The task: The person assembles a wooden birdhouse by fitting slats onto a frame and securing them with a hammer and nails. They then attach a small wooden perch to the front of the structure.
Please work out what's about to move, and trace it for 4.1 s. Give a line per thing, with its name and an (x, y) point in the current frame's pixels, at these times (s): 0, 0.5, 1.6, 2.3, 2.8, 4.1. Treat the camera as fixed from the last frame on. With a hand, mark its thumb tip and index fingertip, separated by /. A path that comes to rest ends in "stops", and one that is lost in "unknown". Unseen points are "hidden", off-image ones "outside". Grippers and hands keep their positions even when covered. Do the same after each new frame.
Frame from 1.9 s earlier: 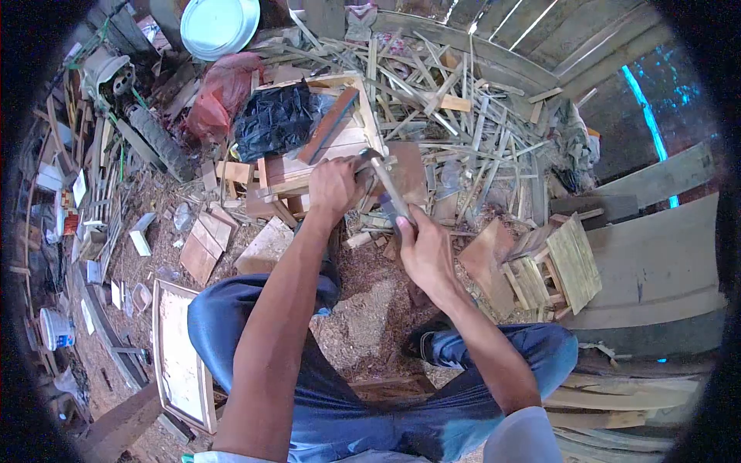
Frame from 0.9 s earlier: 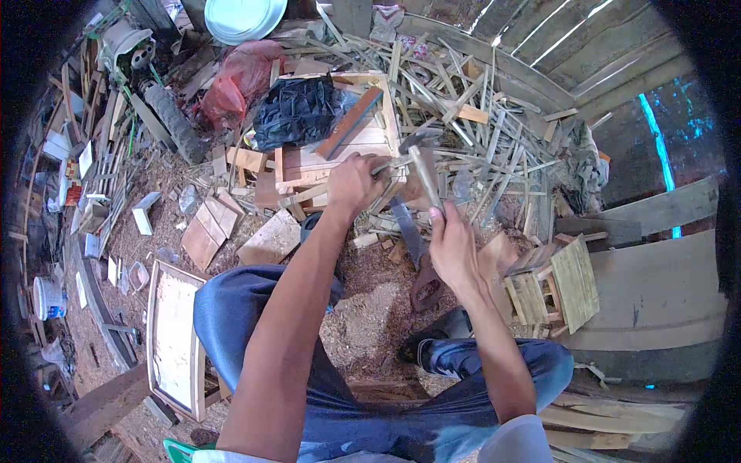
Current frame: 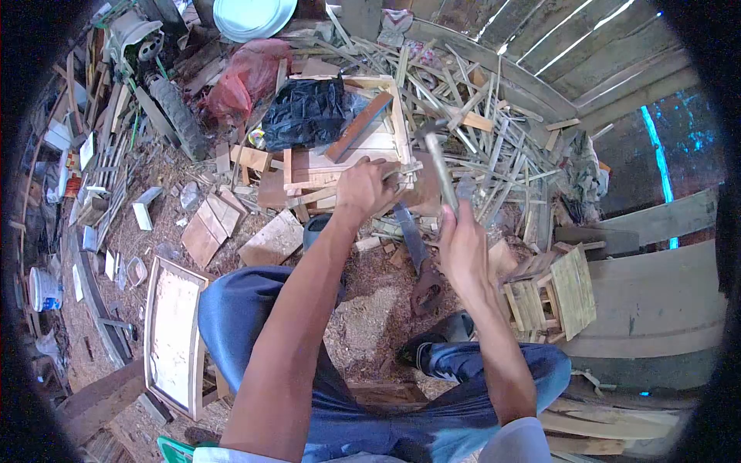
wooden-handled hammer: (445, 181) (433, 196) (433, 193) (438, 190) (433, 199) (519, 191)
thin wooden slat: (351, 186) (350, 188) (352, 188) (351, 188) (352, 187) (370, 169)
left hand: (395, 177)/(395, 163) (396, 177)/(395, 165) (394, 176)/(397, 164) (394, 178)/(397, 164) (398, 181)/(398, 164) (415, 168)/(427, 152)
right hand: (445, 209)/(455, 202) (440, 213)/(449, 207) (438, 218)/(450, 206) (442, 215)/(450, 216) (440, 219)/(448, 221) (514, 221)/(513, 227)

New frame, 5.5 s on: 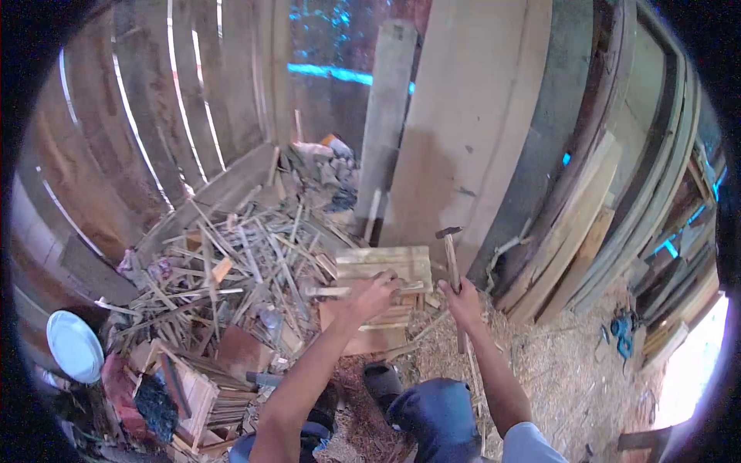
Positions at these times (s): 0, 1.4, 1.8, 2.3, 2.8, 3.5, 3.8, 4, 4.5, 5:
wooden-handled hammer: (454, 272) (452, 293) (453, 292) (452, 291) (450, 305) (443, 324) (448, 326) (447, 321) (434, 318) (450, 326)
thin wooden slat: (364, 289) (389, 299) stops
left hand: (394, 293)/(400, 279) (414, 300)/(420, 293) (415, 300)/(419, 292) (411, 274)/(412, 257) (406, 269)/(403, 250) (400, 274)/(406, 257) stops
right hand: (444, 281)/(450, 282) (435, 294)/(439, 295) (434, 294)/(442, 295) (433, 294)/(440, 295) (447, 314)/(449, 316) (438, 330)/(445, 330) (445, 329)/(449, 330) (441, 332)/(447, 332) (438, 331)/(443, 330) (447, 329)/(451, 329)

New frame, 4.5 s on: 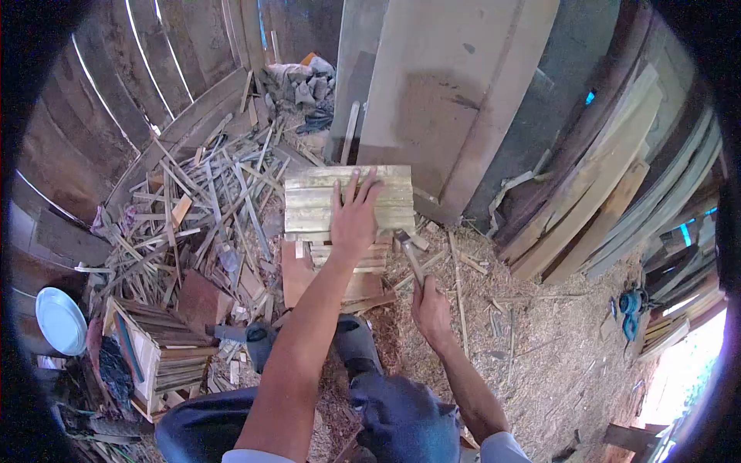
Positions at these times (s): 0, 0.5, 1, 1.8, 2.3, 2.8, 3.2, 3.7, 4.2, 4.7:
wooden-handled hammer: (416, 266) (435, 281) (426, 263) (420, 264) (420, 270) (430, 267) (413, 268) (419, 266) (431, 272) (429, 266)

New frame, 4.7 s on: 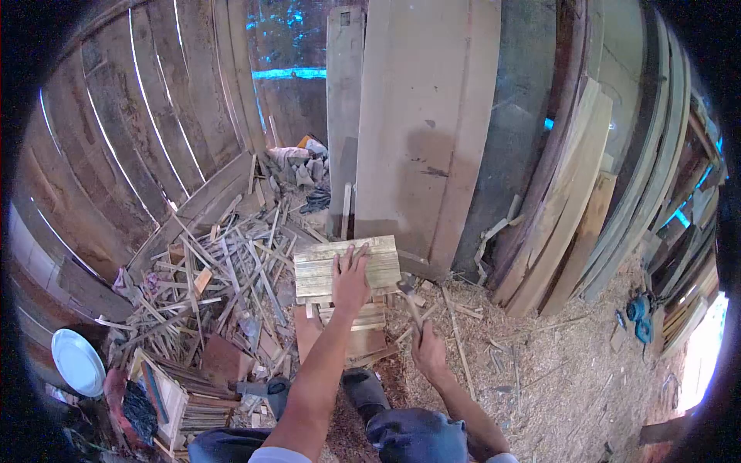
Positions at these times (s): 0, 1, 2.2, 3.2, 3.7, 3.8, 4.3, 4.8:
wooden-handled hammer: (417, 316) (408, 317) (408, 289) (414, 317) (409, 317) (407, 317) (422, 323) (413, 312)
left hand: (361, 275)/(366, 256) (363, 275)/(367, 256) (296, 293)/(305, 299) (366, 255)/(355, 236) stops
right hand: (415, 328)/(422, 327) (410, 327)/(417, 326) (392, 285)/(401, 290) (407, 326)/(411, 329) (406, 323)/(410, 326) (403, 326)/(408, 329) (405, 324)/(410, 325) (409, 326)/(417, 325)

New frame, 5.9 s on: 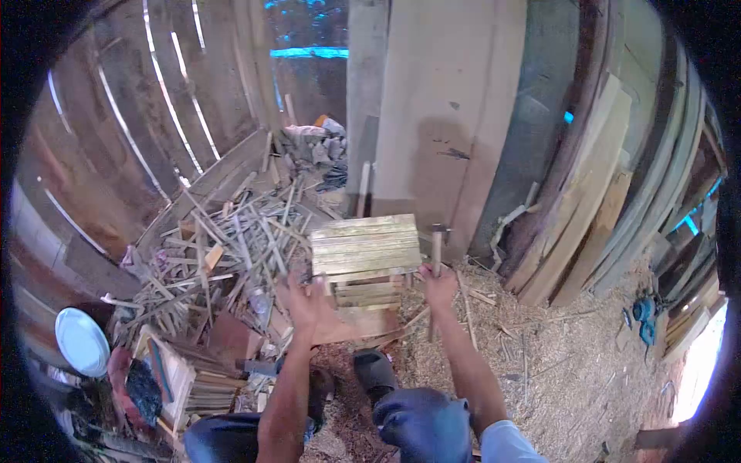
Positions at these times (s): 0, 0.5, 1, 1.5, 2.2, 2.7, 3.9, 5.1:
wooden-handled hammer: (437, 259) (392, 269) (346, 288) (346, 289) (348, 289) (345, 288) (166, 342) (153, 354)
left hand: (311, 279)/(301, 270) (317, 273)/(316, 274) (318, 275)/(321, 276) (317, 279)/(321, 276) (314, 273)/(317, 270) (313, 274)/(317, 273) (154, 369)/(158, 366) (142, 365)/(143, 365)
right hand: (423, 266)/(425, 264) (386, 276)/(395, 269) (349, 298)/(360, 295) (351, 303)/(362, 301) (349, 299)/(360, 296) (354, 301)/(364, 298) (169, 362)/(175, 347) (156, 368)/(157, 357)

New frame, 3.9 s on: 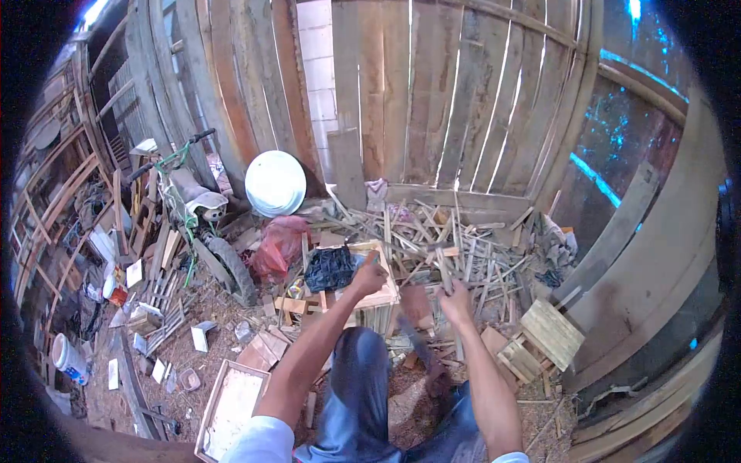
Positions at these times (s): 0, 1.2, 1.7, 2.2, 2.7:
wooden-handled hammer: (446, 277) (381, 263) (384, 263) (448, 246) (546, 337)
small metal nail: hidden (343, 246) (344, 245) (413, 238) (516, 317)
left hand: (390, 274)/(390, 275) (350, 256)/(350, 257) (345, 249)/(343, 250) (413, 241)/(413, 235) (514, 317)/(516, 314)
right hand: (437, 287)/(444, 284) (375, 271)/(381, 267) (379, 272)/(386, 268) (447, 254)/(454, 249) (542, 343)/(545, 344)

